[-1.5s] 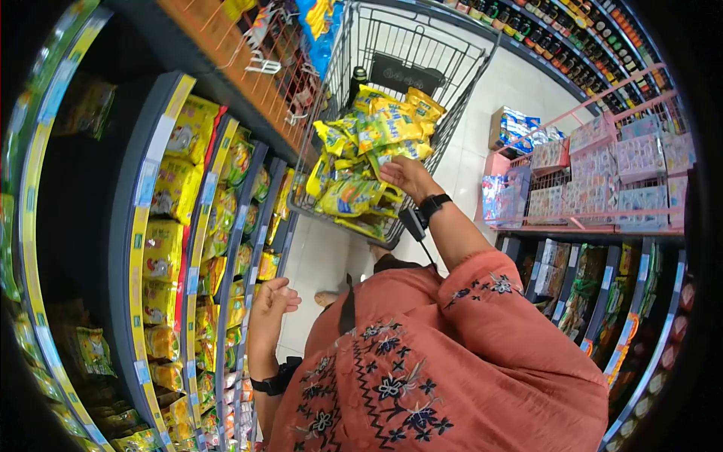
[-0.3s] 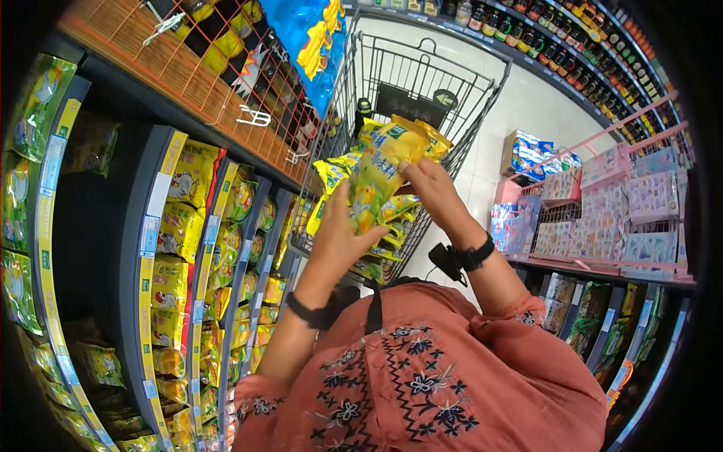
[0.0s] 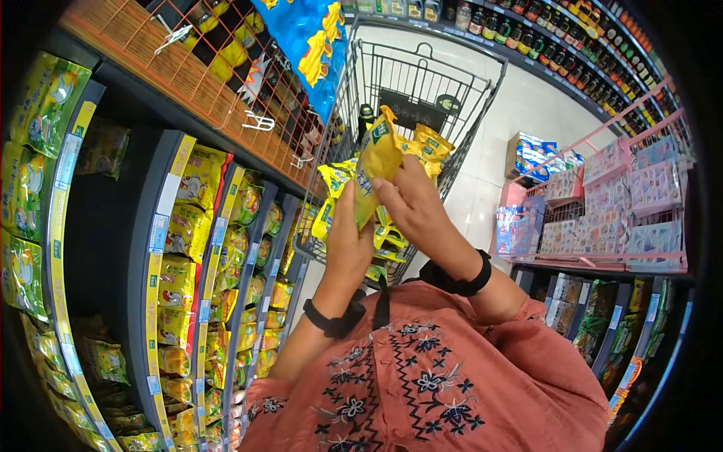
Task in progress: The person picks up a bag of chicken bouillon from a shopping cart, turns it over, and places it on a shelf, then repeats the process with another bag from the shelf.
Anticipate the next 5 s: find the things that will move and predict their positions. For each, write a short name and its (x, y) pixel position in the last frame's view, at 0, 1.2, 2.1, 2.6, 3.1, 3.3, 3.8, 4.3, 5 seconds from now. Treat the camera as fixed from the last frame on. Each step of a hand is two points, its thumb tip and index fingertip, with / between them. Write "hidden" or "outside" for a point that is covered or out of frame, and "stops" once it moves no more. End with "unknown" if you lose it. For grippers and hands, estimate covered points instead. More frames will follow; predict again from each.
yellow-green chicken bouillon bag: (376, 167) (317, 227) (299, 250) (291, 255) (287, 284) (278, 312) (203, 364) (145, 409) (115, 407)
left hand: (372, 214)/(350, 182) (283, 259)/(307, 236) (255, 265)/(284, 241) (237, 273)/(273, 240) (240, 268)/(265, 244) (228, 295)/(250, 265) (181, 355)/(187, 325) (136, 405)/(137, 388) (122, 405)/(119, 396)
right hand: (379, 186)/(379, 180) (352, 188)/(340, 189) (323, 202)/(312, 207) (315, 201)/(304, 208) (280, 241)/(258, 257) (270, 264)/(260, 289) (224, 342)/(224, 341) (160, 371)/(159, 362) (109, 378)/(111, 374)

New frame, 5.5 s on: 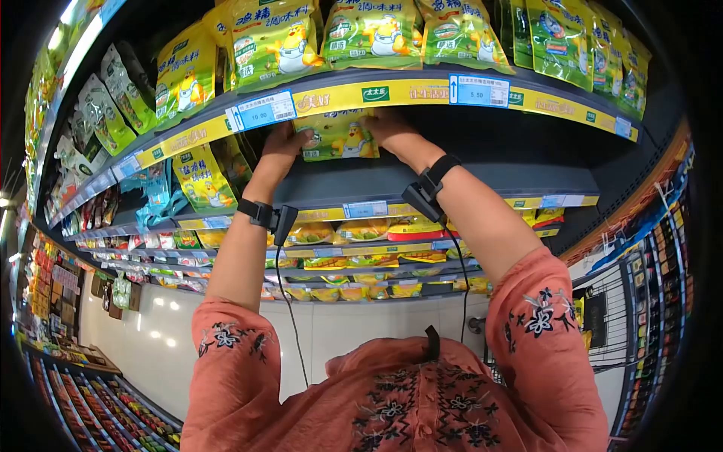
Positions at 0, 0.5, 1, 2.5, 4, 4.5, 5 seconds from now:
yellow-green chicken bouillon bag: hidden hidden hidden (571, 348) (554, 338) (585, 340) (586, 348)
left hand: (312, 129)/(307, 115) (316, 151)/(305, 127) (321, 154)/(306, 128) (550, 363)/(544, 352) (536, 361)/(526, 349) (556, 340)/(547, 332) (599, 308)/(591, 297)
right hand: (361, 121)/(365, 108) (360, 153)/(372, 141) (366, 152)/(379, 143) (569, 360)/(564, 361) (558, 352)/(554, 350) (597, 350)/(596, 344) (601, 348)/(597, 334)

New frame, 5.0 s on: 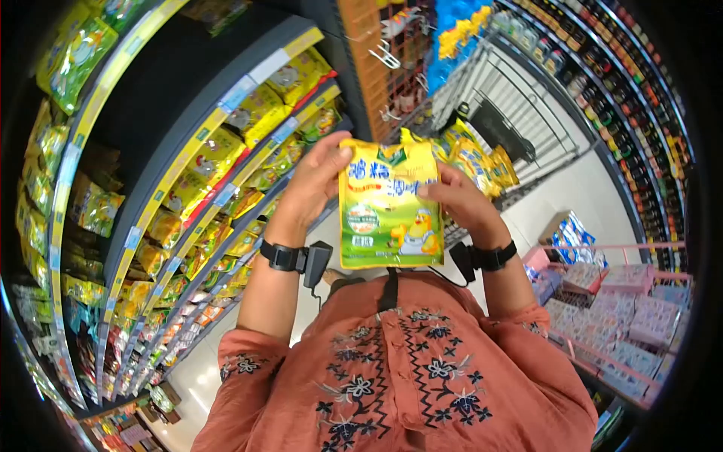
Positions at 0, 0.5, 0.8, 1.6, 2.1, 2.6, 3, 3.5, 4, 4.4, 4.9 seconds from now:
yellow-green chicken bouillon bag: (390, 205) (345, 237) (329, 235) (308, 200) (301, 198) (272, 196) (215, 190) (153, 206) (124, 204) (125, 154) (119, 139)
left hand: (348, 149)/(352, 139) (292, 203)/(298, 195) (268, 200)/(276, 199) (237, 168)/(250, 172) (286, 211)/(286, 193) (250, 206)/(259, 190) (195, 197)/(205, 179) (130, 209)/(145, 194) (106, 213)/(116, 196) (102, 224)/(106, 216) (112, 213)/(113, 211)
right hand: (421, 189)/(408, 172) (359, 226)/(346, 214) (343, 228)/(332, 213) (324, 157)/(311, 154) (321, 140)/(307, 148) (294, 169)/(285, 168) (229, 178)/(230, 170) (159, 191)/(165, 182) (131, 189)/(132, 178) (123, 134)/(125, 132) (125, 112)/(113, 109)

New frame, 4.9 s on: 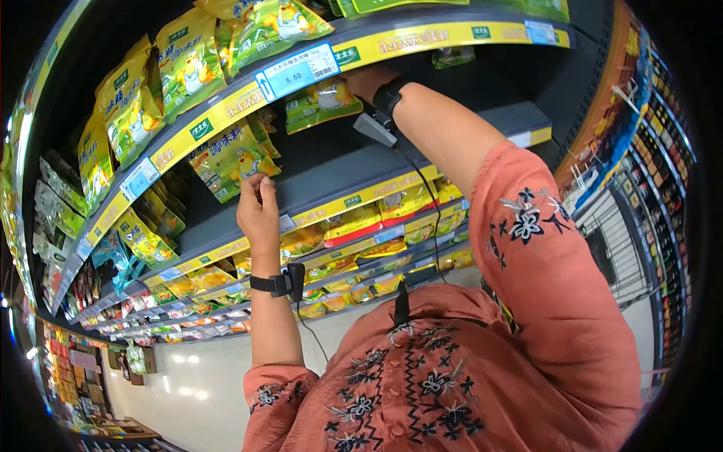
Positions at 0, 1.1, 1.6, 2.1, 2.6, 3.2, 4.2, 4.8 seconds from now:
yellow-green chicken bouillon bag: (321, 102) hidden hidden (301, 90) stops
left hand: (267, 180)/(265, 179) (266, 179)/(263, 180) (266, 177)/(264, 180) (316, 211)/(316, 204) (436, 315)/(434, 301) (508, 317)/(501, 306) (515, 323)/(508, 312) (562, 245)/(560, 249)
right hand: (346, 78)/(328, 63) (315, 85)/(311, 75) (318, 81)/(316, 75) (423, 189)/(402, 200) (540, 300)/(531, 301) (572, 308)/(569, 308) (589, 292)/(586, 291) (591, 292)/(583, 279)

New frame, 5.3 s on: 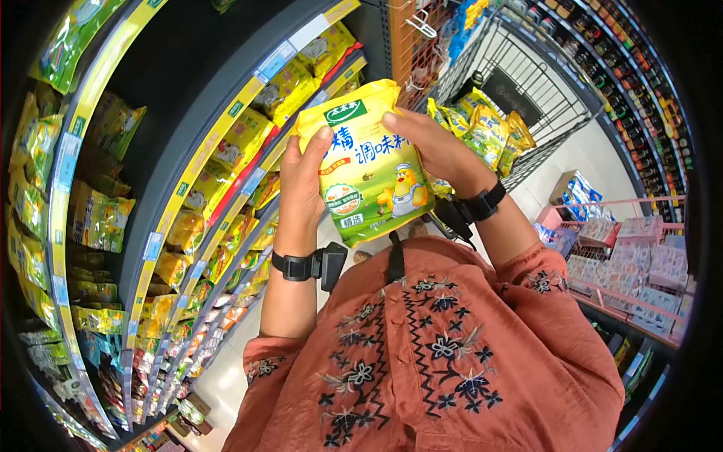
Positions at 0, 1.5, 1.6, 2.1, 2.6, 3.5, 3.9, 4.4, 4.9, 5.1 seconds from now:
yellow-green chicken bouillon bag: (364, 164) (327, 163) (324, 163) (311, 162) (311, 159) (304, 164) (271, 166) (260, 175) (220, 171) (182, 171)
left hand: (324, 128)/(325, 121) (258, 141)/(270, 151) (254, 142)/(268, 151) (243, 151)/(248, 152) (242, 156)/(250, 157) (285, 162)/(289, 147) (244, 160)/(250, 150) (228, 167)/(239, 156) (198, 178)/(204, 162) (159, 177)/(169, 162)
right hand: (386, 116)/(367, 118) (353, 126)/(337, 122) (351, 126)/(336, 121) (347, 126)/(331, 115) (347, 120)/(330, 112) (322, 96)/(310, 102) (308, 127)/(295, 134) (299, 173)/(290, 156) (257, 159)/(248, 144) (200, 149)/(195, 139)

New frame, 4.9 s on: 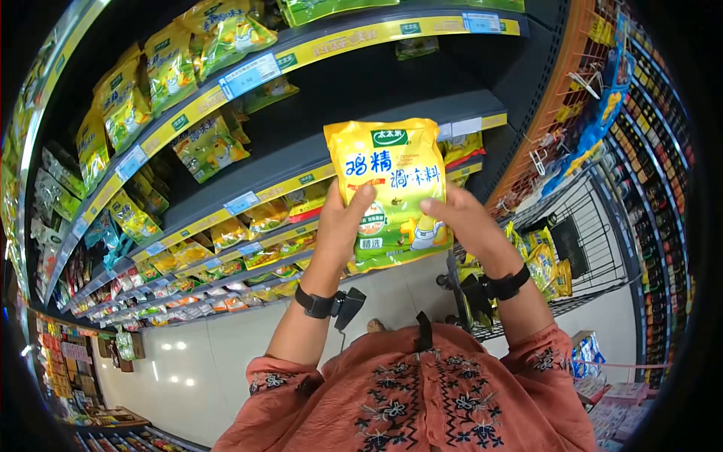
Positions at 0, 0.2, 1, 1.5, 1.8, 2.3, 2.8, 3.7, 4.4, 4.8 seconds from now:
yellow-green chicken bouillon bag: (390, 193) (363, 171) (286, 102) hidden hidden hidden (260, 102) hidden hidden hidden
left hand: (369, 185)/(368, 175) (335, 160)/(338, 154) (233, 171)/(228, 166) (236, 170)/(235, 166) (237, 171)/(236, 166) (236, 170)/(236, 166) (235, 170)/(237, 167) (433, 284)/(434, 273) (478, 285)/(472, 277) (481, 288)/(475, 282)
right hand: (422, 204)/(411, 187) (391, 169)/(380, 156) (291, 78)/(293, 69) (281, 78)/(284, 72) (279, 79)/(281, 73) (274, 78)/(276, 72) (281, 81)/(282, 74) (522, 294)/(514, 293) (547, 275)/(544, 279) (536, 283)/(534, 286)

